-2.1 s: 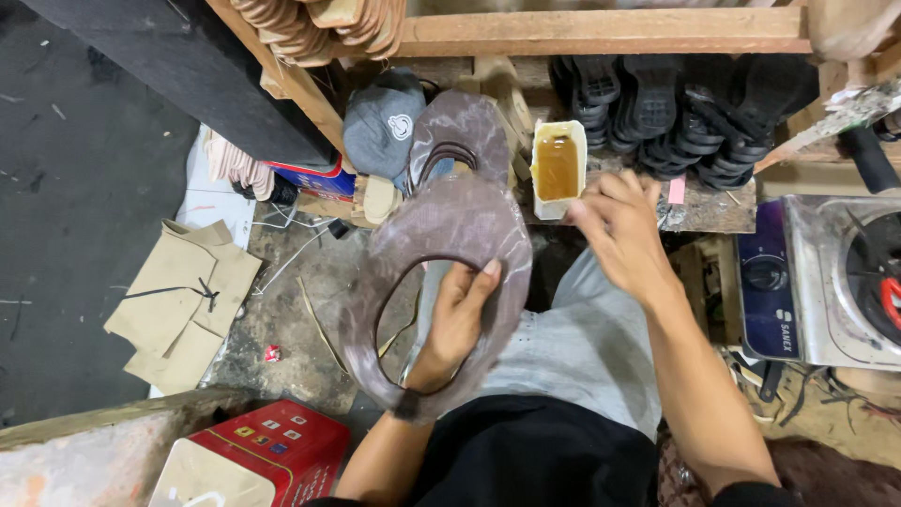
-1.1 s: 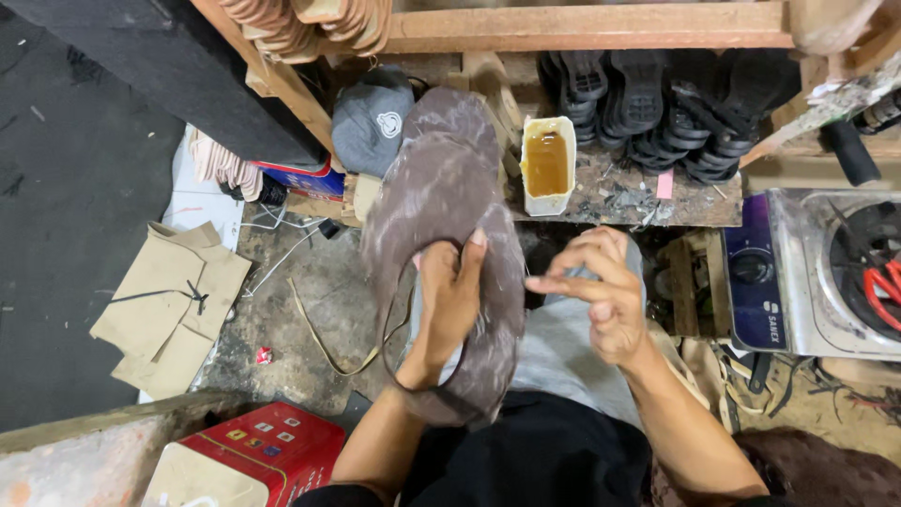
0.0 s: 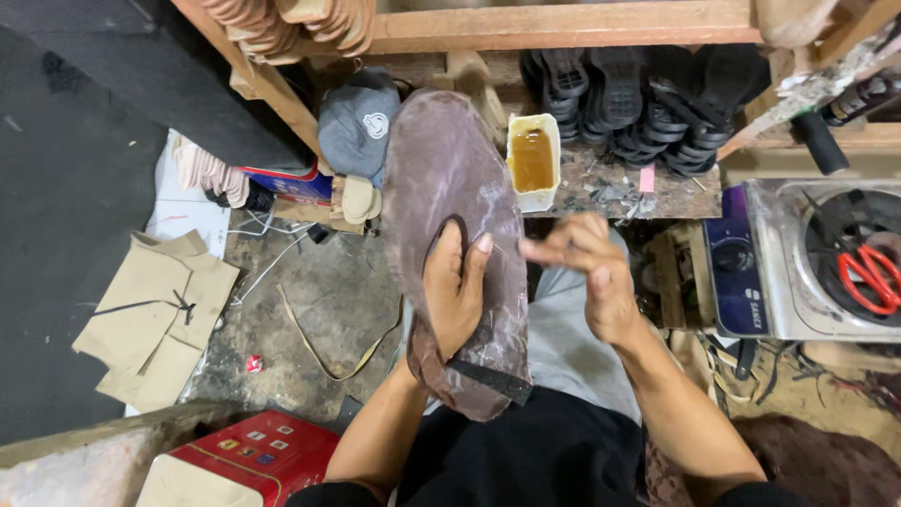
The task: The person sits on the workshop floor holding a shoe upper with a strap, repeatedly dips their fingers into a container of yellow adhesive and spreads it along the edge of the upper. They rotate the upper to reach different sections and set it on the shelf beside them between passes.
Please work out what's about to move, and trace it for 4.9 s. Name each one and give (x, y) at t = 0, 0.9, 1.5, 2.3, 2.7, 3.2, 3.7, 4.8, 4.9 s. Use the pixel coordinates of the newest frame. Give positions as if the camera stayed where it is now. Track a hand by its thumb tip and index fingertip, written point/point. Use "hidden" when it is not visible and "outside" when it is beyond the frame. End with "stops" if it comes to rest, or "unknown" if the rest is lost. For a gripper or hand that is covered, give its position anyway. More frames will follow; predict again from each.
brown patterned shoe upper: (458, 218) (442, 224) (412, 227) (674, 129) outside hidden hidden hidden hidden
left hand: (485, 237)/(475, 233) (471, 235)/(460, 241) (452, 242)/(447, 235) (497, 259)/(492, 222) (468, 291)/(450, 260) (464, 290)/(445, 257) (457, 291)/(441, 259) (417, 141)/(403, 134) (415, 130)/(406, 128)
right hand: (604, 271)/(526, 244) (578, 339)/(517, 295) (586, 333)/(519, 315) (712, 287)/outside outside unknown

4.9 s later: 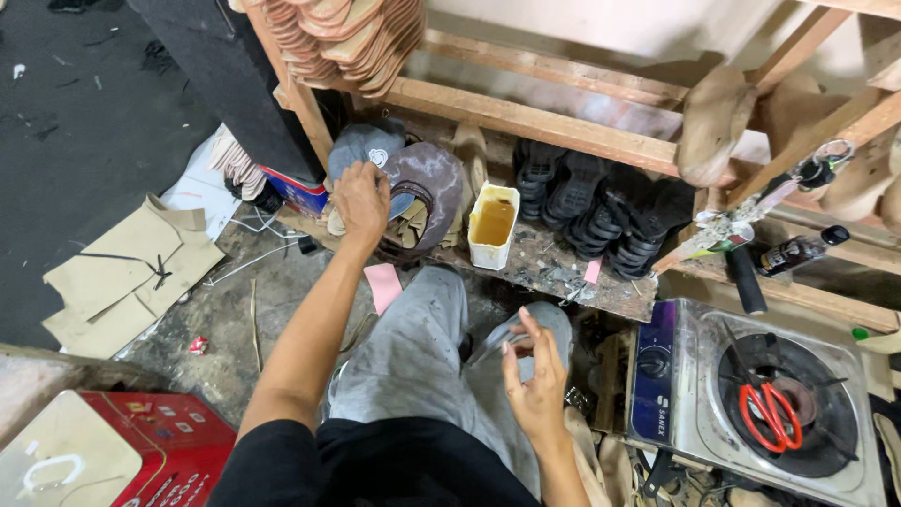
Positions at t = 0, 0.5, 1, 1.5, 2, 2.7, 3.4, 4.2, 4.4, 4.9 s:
brown patterned shoe upper: hidden hidden (443, 180) (488, 264) (523, 308) (521, 293) (371, 244) (412, 235) (410, 232) (423, 264)
stack of brown shoe uppers: (422, 197) (422, 197) (389, 224) (311, 251) (324, 224) (408, 176) stops
left hand: (390, 168)/(382, 164) (396, 159)/(388, 155) (392, 166)/(386, 164) (375, 250)/(364, 237) (375, 245)/(381, 235) (478, 283)/(480, 279) (412, 305)/(424, 307) (418, 272)/(434, 270) (412, 267)/(417, 257) (412, 265)/(411, 278)
right hand: (508, 345)/(524, 307) (505, 325)/(521, 288) (457, 280)/(528, 251) (476, 273)/(550, 243) (512, 308)/(599, 291) (516, 314)/(604, 280) (468, 255)/(501, 240) (485, 297)/(448, 261) (484, 313)/(446, 278) (453, 309)/(446, 271)

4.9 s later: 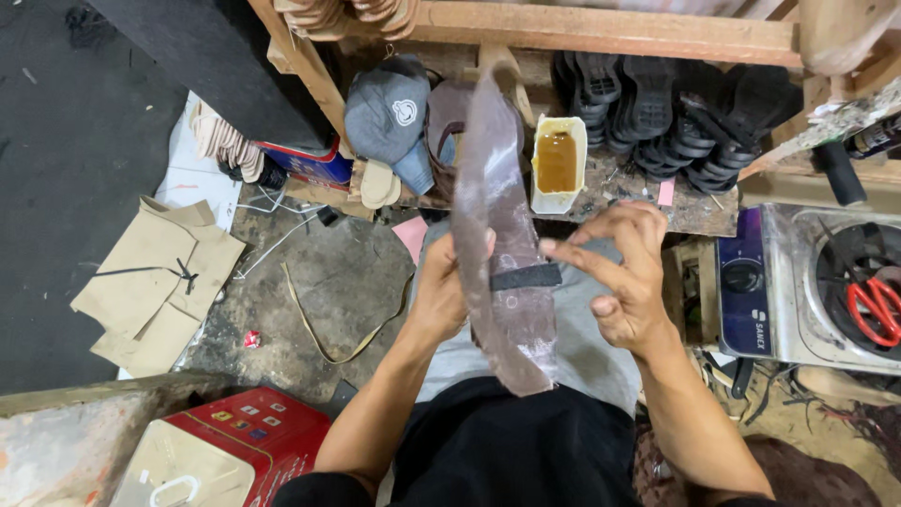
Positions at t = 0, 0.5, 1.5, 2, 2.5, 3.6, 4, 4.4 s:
brown patterned shoe upper: (500, 232) (508, 264) (473, 283) (503, 319) (508, 314) (462, 322) (517, 314) (485, 306)
left hand: (489, 237)/(487, 251) (476, 234)/(489, 233) (483, 248)/(473, 218) (503, 242)/(499, 202) (497, 239)/(495, 204) (453, 232)/(459, 216) (487, 232)/(498, 231) (468, 230)/(475, 215)
right hand: (589, 303)/(545, 244) (564, 300)/(539, 249) (571, 208)/(569, 208) (594, 278)/(545, 232) (580, 281)/(542, 237) (529, 186)/(564, 178) (626, 255)/(542, 230) (618, 295)/(523, 250)

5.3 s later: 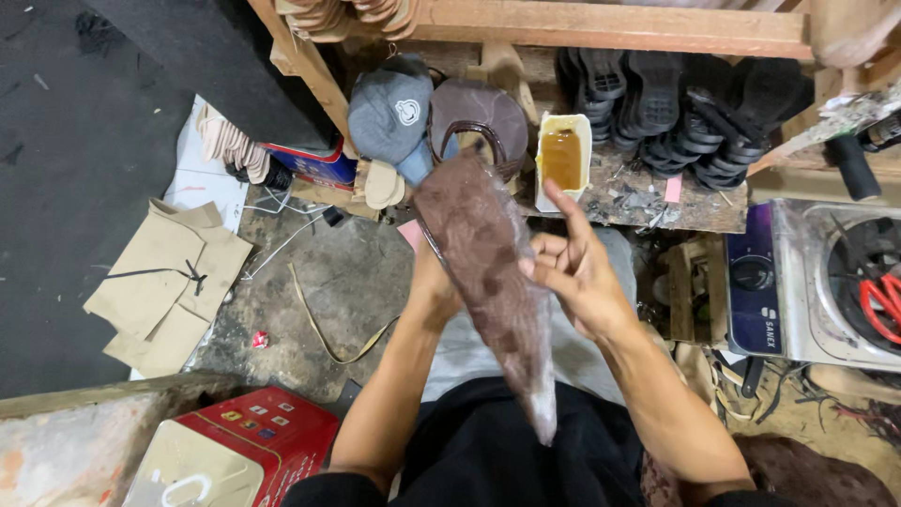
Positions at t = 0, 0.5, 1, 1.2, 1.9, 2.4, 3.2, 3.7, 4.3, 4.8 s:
brown patterned shoe upper: (490, 275) (474, 259) (483, 286) (479, 290) (477, 294) (449, 290) (436, 277) (454, 275) (470, 285) (467, 286)
left hand: (470, 224)/(469, 201) (493, 248)/(506, 245) (510, 252)/(519, 235) (506, 251)/(517, 231) (504, 248)/(517, 239) (479, 232)/(488, 226) (477, 263)/(485, 271) (494, 269)/(507, 262) (507, 278)/(519, 272) (500, 271)/(519, 272)
right hand: (525, 272)/(547, 187) (521, 186)/(561, 166) (620, 231)/(539, 204) (618, 248)/(533, 219) (597, 274)/(535, 219) (587, 292)/(535, 247) (529, 186)/(556, 158) (620, 225)/(547, 230) (680, 254)/(556, 250) (658, 262)/(549, 250)

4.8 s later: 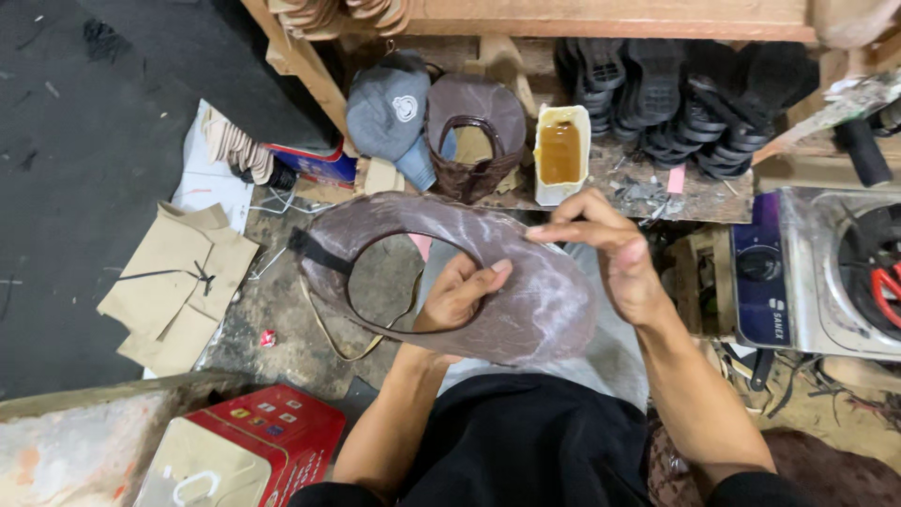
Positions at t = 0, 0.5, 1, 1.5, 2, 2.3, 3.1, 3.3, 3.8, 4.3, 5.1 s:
brown patterned shoe upper: (465, 279) (447, 298) (438, 299) (431, 293) (431, 285) (459, 288) (442, 281) (435, 280) (386, 298) (489, 282) (488, 223)
left hand: (497, 263)/(517, 265) (497, 273)/(512, 256) (494, 271)/(509, 253) (458, 247)/(471, 229) (457, 258)/(467, 244) (487, 265)/(500, 246) (467, 252)/(481, 240) (451, 245)/(462, 239) (427, 256)/(449, 246) (515, 240)/(527, 250) (538, 238)/(539, 233)
right hand: (653, 251)/(546, 241) (564, 253)/(556, 207) (596, 245)/(548, 223) (578, 230)/(544, 215) (528, 182)/(567, 173) (642, 208)/(558, 209) (637, 286)/(546, 228) (607, 285)/(538, 238) (524, 182)/(565, 175) (647, 265)/(563, 226) (555, 271)/(594, 195)

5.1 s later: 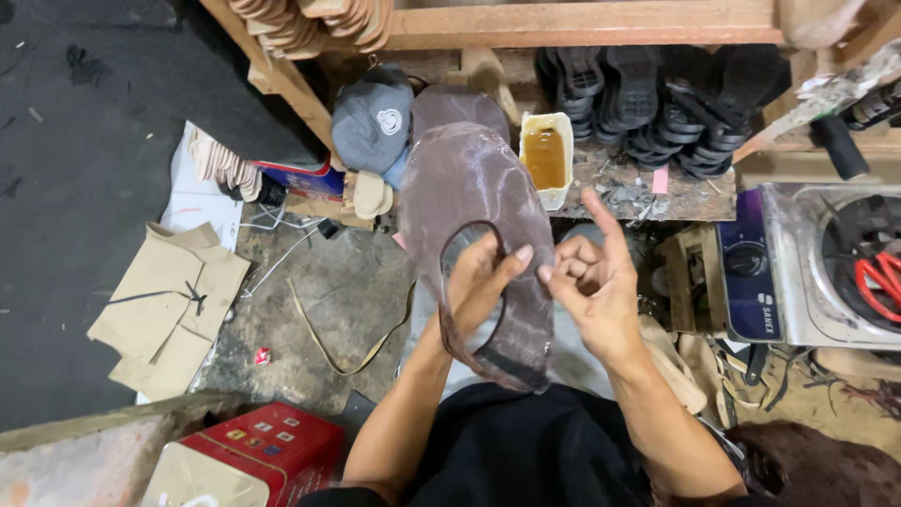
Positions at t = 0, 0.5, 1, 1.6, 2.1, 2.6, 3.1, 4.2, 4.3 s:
brown patterned shoe upper: (476, 232) (471, 243) (462, 205) (441, 243) (439, 238) (437, 233) (454, 215) outside outside
left hand: (526, 245)/(527, 240) (531, 252)/(539, 241) (511, 249)/(499, 209) (486, 247)/(475, 252) (491, 229)/(474, 245) (486, 224)/(474, 227) (495, 210)/(475, 188) (425, 244)/(411, 189) (415, 218)/(398, 146)
right hand: (543, 277)/(578, 201) (588, 260)/(568, 229) (592, 241)/(563, 214) (548, 204)/(558, 196) (598, 338)/(533, 286) (581, 349)/(530, 286) (532, 318)/(628, 237) (462, 126)/(693, 11) (431, 171)/(621, 71)

